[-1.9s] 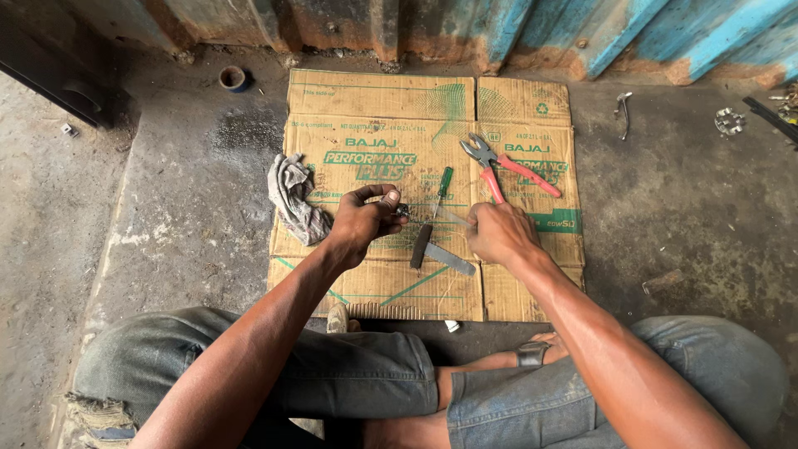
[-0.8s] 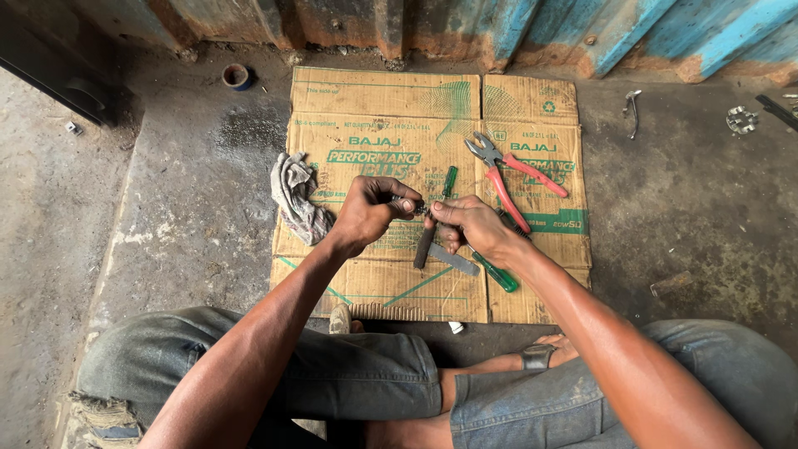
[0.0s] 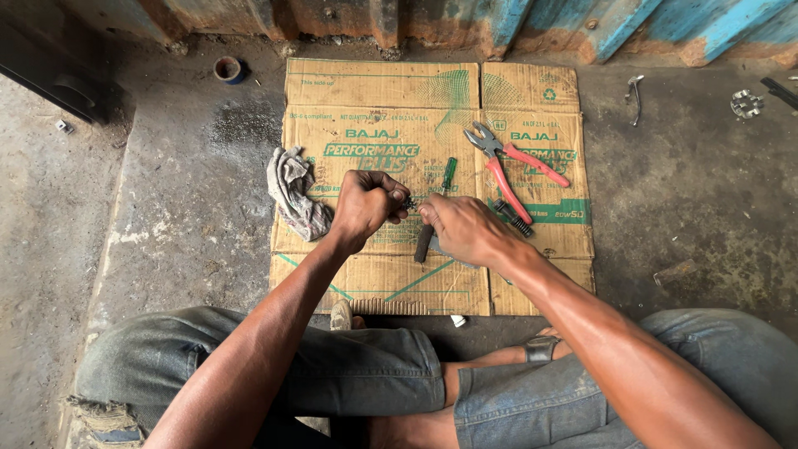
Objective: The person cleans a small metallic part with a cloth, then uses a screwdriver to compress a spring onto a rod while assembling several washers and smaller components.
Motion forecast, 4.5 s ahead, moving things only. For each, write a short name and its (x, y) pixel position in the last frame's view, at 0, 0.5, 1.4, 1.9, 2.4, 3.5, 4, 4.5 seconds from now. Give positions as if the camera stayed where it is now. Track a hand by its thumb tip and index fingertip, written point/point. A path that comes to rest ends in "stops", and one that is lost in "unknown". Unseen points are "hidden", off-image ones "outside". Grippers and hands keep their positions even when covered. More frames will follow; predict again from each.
small metal piston rod: (404, 201) (402, 208) (378, 173) (391, 195) (390, 194) (417, 198) (419, 202) (420, 204)
left hand: (396, 190)/(401, 195) (395, 192)/(404, 202) (364, 184)/(380, 164) (390, 204)/(397, 193) (387, 192)/(382, 181) (420, 193)/(419, 193) (419, 197)/(417, 198) (420, 199)/(420, 200)
right hand: (426, 210)/(428, 210) (420, 218)/(438, 211) (447, 218)/(450, 219) (456, 188)/(447, 194) (419, 206)/(415, 190) (427, 211)/(429, 194) (428, 215)/(434, 198) (433, 215)/(436, 202)

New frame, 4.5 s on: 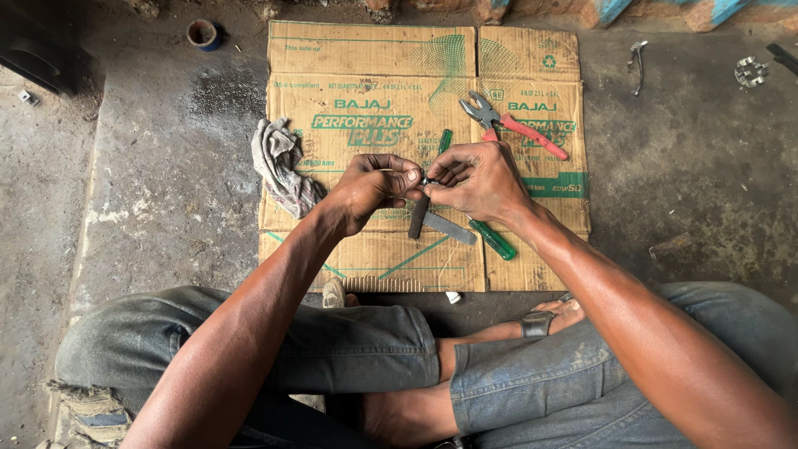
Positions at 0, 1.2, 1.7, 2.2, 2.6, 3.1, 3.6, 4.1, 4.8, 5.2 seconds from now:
dirty grey-white cloth rag: (282, 168) (271, 157) (345, 145) (391, 160) (439, 166) (456, 172) (433, 157) (437, 170) (486, 187) (443, 255)
small metal piston rod: (416, 180) hidden hidden hidden (399, 191) (395, 167) (406, 154) (412, 156) (421, 158) (423, 160)
black rubber cup seal: (425, 181) (445, 167) (444, 166) (448, 170) hidden hidden hidden hidden (446, 161) (446, 161)
left hand: (416, 174)/(416, 176) (345, 138)/(331, 139) (325, 132)/(338, 137) (378, 143)/(376, 161) (412, 155)/(425, 160) (383, 149)/(394, 127) (394, 142)/(413, 139) (426, 150)/(432, 141) (409, 158)/(418, 125) (413, 165)/(422, 124)
right hand: (430, 191)/(433, 177) (454, 168)/(451, 153) (454, 167)/(451, 153) (464, 148)/(458, 132) (461, 176)/(440, 160) (456, 134)/(459, 154) (434, 168)/(429, 128) (455, 167)/(440, 139) (488, 184)/(462, 164) (457, 256)/(443, 225)

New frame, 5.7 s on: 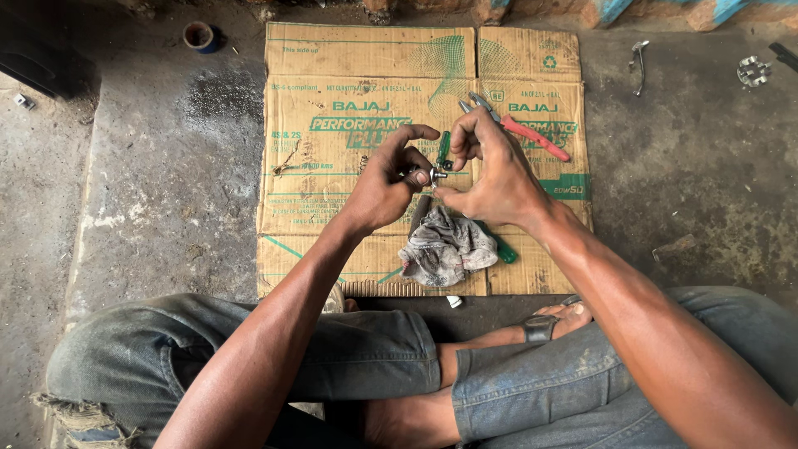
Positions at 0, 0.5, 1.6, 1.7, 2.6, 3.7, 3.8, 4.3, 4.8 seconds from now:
left hand: (423, 178)/(436, 137) (429, 182)/(441, 146) (429, 181)/(441, 149) (429, 180)/(441, 148) (428, 183)/(438, 152) (424, 189)/(432, 155) (425, 188)/(434, 156) (418, 189)/(429, 153) (410, 181)/(418, 148)
right hand: (437, 189)/(456, 144) (437, 189)/(451, 145) (439, 186)/(451, 146) (440, 186)/(451, 146) (438, 189)/(447, 150) (435, 195)/(440, 164) (439, 191)/(440, 162) (423, 193)/(430, 168) (441, 183)/(443, 158)

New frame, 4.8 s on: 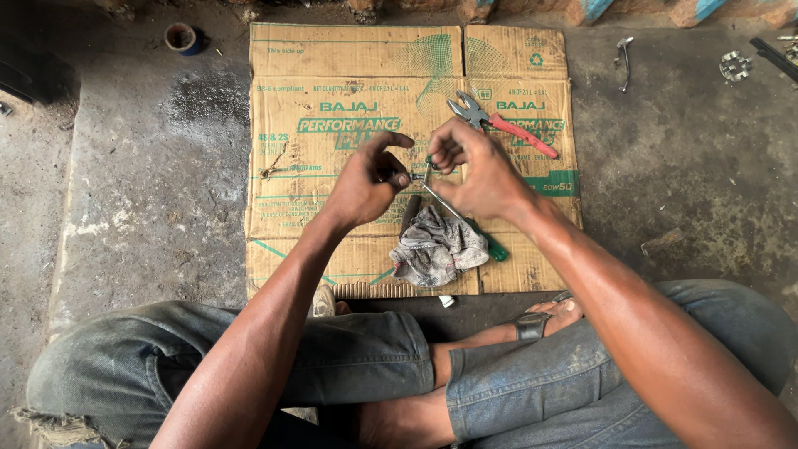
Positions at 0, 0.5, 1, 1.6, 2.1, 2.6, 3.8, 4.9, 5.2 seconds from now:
small green-handled screwdriver: (430, 162) (430, 162) (430, 162) (430, 162) (436, 148) (432, 161) (412, 170) (409, 160) (415, 161)
small metal piston rod: (409, 176) (387, 163) (389, 159) (387, 154) (389, 160) (390, 166) (400, 170) (405, 168) (404, 163)
left hand: (403, 179)/(410, 146) (397, 171)/(391, 164) (391, 154)/(397, 151) (389, 159)/(402, 152) (387, 156)/(403, 157) (392, 160)/(406, 156) (399, 161)/(403, 160) (397, 154)/(410, 157) (395, 150)/(409, 154)
right hand: (434, 180)/(435, 155) (463, 171)/(456, 151) (446, 240)/(419, 233) (444, 144)/(460, 126) (458, 138)/(457, 139) (442, 151)/(433, 161) (423, 177)/(421, 169) (420, 175)/(420, 168) (425, 167)/(427, 160)

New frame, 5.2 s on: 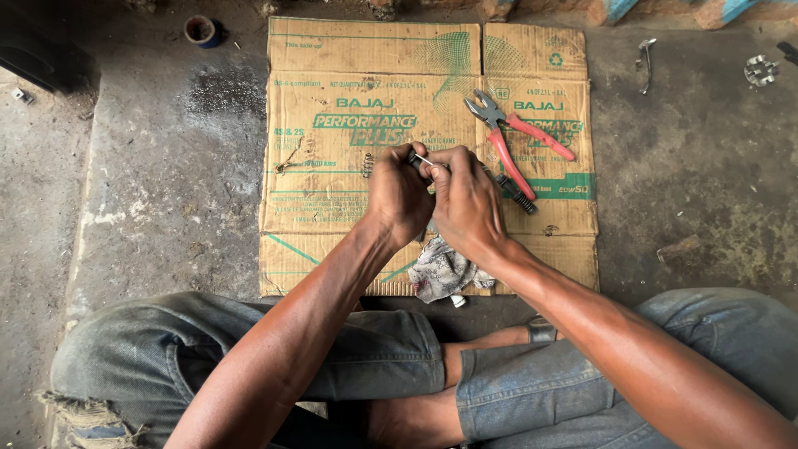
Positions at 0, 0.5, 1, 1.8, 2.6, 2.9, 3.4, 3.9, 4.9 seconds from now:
small green-handled screwdriver: (429, 162) (427, 156) (434, 155) (450, 155) (456, 170) (456, 167) (456, 168) (472, 164) (481, 162)
small metal piston rod: (415, 162) (421, 160) (426, 156) (431, 154) (437, 176) (435, 174) (430, 177) (431, 177) (420, 175)
black rubber ring seal: (414, 157) (420, 156) (424, 151) (431, 151) (439, 175) (440, 174) (434, 177) (439, 176) (471, 173)
left hand: (406, 148)/(420, 154) (410, 149)/(432, 152) (414, 144)/(442, 155) (440, 158)/(443, 163) (429, 200)/(431, 181) (433, 189)/(432, 175) (431, 195)/(428, 177) (434, 191)/(424, 186) (431, 185)/(422, 179)
right hand: (437, 167)/(439, 160) (440, 166)/(439, 159) (440, 163)/(446, 153) (463, 157)/(444, 135) (470, 175)/(449, 165) (463, 169)/(438, 157) (469, 176)/(446, 167) (448, 195)/(449, 169) (469, 188)/(471, 161)

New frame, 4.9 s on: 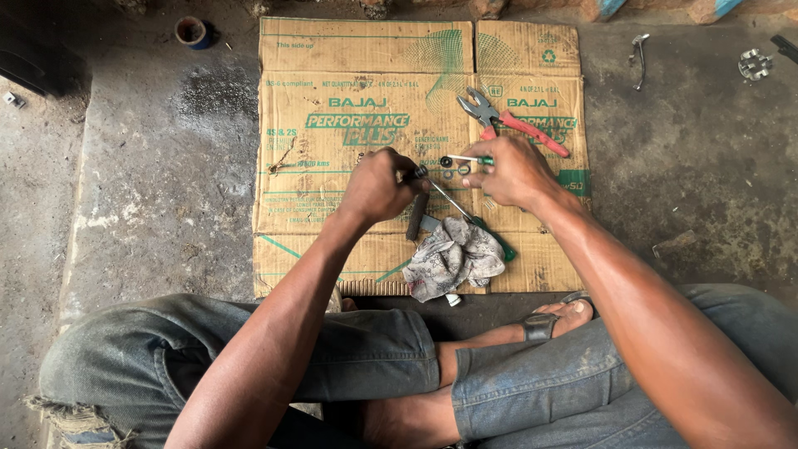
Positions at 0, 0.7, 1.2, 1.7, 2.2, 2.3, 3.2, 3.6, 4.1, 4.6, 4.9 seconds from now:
dirty grey-white cloth rag: (453, 258) (445, 258) (427, 166) (428, 169) (443, 167) (434, 168) (426, 177) (434, 175) (429, 182) (435, 180) (437, 188)
small green-handled screwdriver: (475, 160) (461, 224) (460, 152) (460, 157) (455, 127) (454, 130) (447, 157) (454, 162) (462, 140) (459, 158) (465, 147)
small metal piston rod: (414, 173) (391, 143) (399, 144) (406, 145) (414, 146) (411, 145) (400, 146) (413, 151) (406, 145) (401, 148) (421, 170)
left hand: (425, 184)/(416, 177) (382, 130)/(411, 138) (411, 161)/(446, 151) (416, 164)/(434, 144) (419, 159)/(429, 148) (416, 172)/(427, 154) (406, 145)/(420, 148) (415, 159)/(414, 162) (411, 159)/(425, 160) (388, 135)/(412, 143) (407, 156)/(430, 169)
right hand: (463, 185)/(465, 159) (459, 246)/(442, 234) (438, 171)/(444, 146) (442, 171)/(439, 150) (453, 168)/(441, 153) (447, 171)/(442, 153) (431, 177)/(429, 153) (436, 171)/(444, 164) (434, 161)/(434, 157) (434, 165)/(439, 150) (430, 150)/(435, 151)

